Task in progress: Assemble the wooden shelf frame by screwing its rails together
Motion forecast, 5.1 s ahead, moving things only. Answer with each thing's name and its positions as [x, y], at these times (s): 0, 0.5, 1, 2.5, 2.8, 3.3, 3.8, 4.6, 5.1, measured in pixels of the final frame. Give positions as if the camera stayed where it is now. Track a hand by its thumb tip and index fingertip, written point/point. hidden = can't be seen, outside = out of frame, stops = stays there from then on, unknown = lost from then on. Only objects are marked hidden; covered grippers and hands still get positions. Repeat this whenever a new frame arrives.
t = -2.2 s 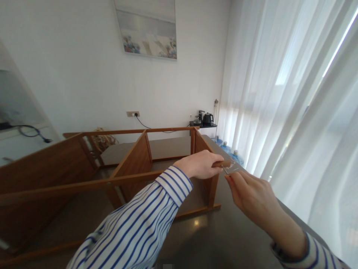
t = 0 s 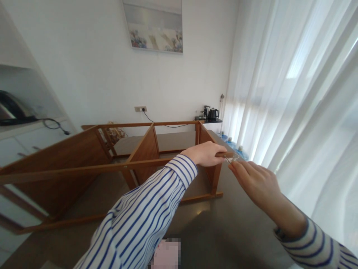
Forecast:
right hand: [233, 171]/[234, 169] [240, 171]/[231, 165] [240, 170]/[231, 164] [234, 169]/[230, 163] [233, 169]/[228, 163] [230, 167]/[226, 166] [230, 165]/[225, 170] [232, 167]/[231, 171] [230, 165]/[229, 169]

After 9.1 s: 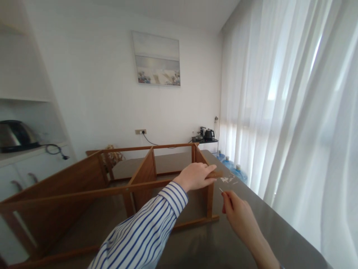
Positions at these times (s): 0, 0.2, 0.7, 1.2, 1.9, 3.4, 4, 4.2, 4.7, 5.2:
wooden shelf frame: [146, 176] [144, 180] [144, 180] [147, 183] [170, 180] [152, 180] [150, 181] [150, 181] [148, 182] [147, 182]
small screwdriver: [223, 192] [222, 203] [204, 210] [213, 199] [218, 199] [183, 186] [183, 186] [184, 186] [185, 188] [187, 191]
left hand: [216, 180]/[216, 168] [208, 187]/[209, 175] [134, 225]/[127, 224] [148, 219]/[148, 220] [181, 214]/[180, 219] [146, 198]/[130, 207] stops
right hand: [225, 195]/[222, 201] [225, 207]/[224, 215] [208, 212]/[204, 213] [215, 201]/[214, 205] [220, 204]/[219, 206] [189, 195]/[185, 191] [190, 194]/[188, 198] [187, 194]/[187, 193] [189, 197]/[186, 190] [187, 203]/[187, 190]

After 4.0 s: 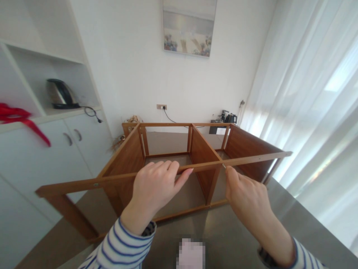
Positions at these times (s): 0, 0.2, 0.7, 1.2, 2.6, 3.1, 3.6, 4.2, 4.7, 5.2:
small screwdriver: [225, 167] [226, 168] [227, 170] [232, 174] [229, 170] [232, 174] [231, 175] [230, 173] [232, 176] [238, 209]
left hand: [189, 172]/[172, 177] [188, 172]/[172, 177] [188, 172]/[172, 178] [187, 173]/[172, 178] [188, 173]/[172, 178] [187, 173]/[171, 178] [187, 172]/[171, 178] [188, 172]/[172, 177] [186, 174]/[174, 172] [193, 216]/[191, 209]
right hand: [235, 178]/[231, 181] [231, 177]/[229, 175] [235, 181]/[228, 173] [234, 188]/[232, 174] [236, 184]/[227, 172] [235, 181]/[245, 188] [234, 180]/[243, 191] [233, 179]/[244, 191] [237, 184]/[238, 185] [243, 217]/[242, 220]

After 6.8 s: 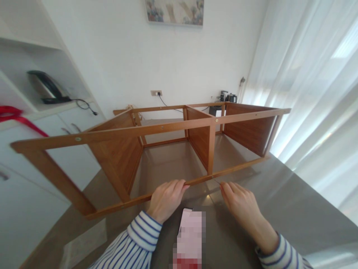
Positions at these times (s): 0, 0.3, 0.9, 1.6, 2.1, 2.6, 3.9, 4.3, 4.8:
small screwdriver: [220, 184] [218, 185] [218, 185] [218, 186] [218, 187] [217, 186] [221, 191] [207, 170] [215, 161]
left hand: [186, 188]/[184, 185] [187, 187]/[184, 185] [187, 188]/[184, 185] [187, 188]/[184, 186] [187, 188]/[184, 187] [187, 188]/[185, 187] [170, 193]/[168, 198] [104, 188]/[95, 183] [116, 197]/[116, 204]
right hand: [225, 189]/[223, 190] [226, 192]/[221, 189] [227, 192]/[223, 193] [227, 194]/[221, 195] [225, 194]/[221, 195] [227, 194]/[222, 195] [226, 193]/[222, 195] [213, 174]/[209, 175] [219, 165]/[216, 165]

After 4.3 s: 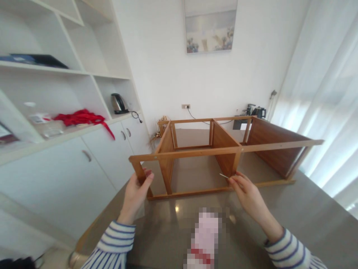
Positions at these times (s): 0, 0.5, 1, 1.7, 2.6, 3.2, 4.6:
small screwdriver: [227, 178] [235, 171] [245, 177] [202, 173] [199, 173] stops
left hand: [152, 175]/[147, 171] [160, 182]/[158, 188] [176, 197]/[177, 210] [179, 185]/[180, 194] [179, 185]/[180, 195] [178, 185]/[180, 196] [191, 167]/[192, 169]
right hand: [233, 182]/[229, 183] [239, 175]/[236, 175] [249, 184]/[247, 182] [205, 181]/[208, 184] [206, 187]/[202, 179] [202, 181]/[204, 182] [200, 176]/[204, 189]

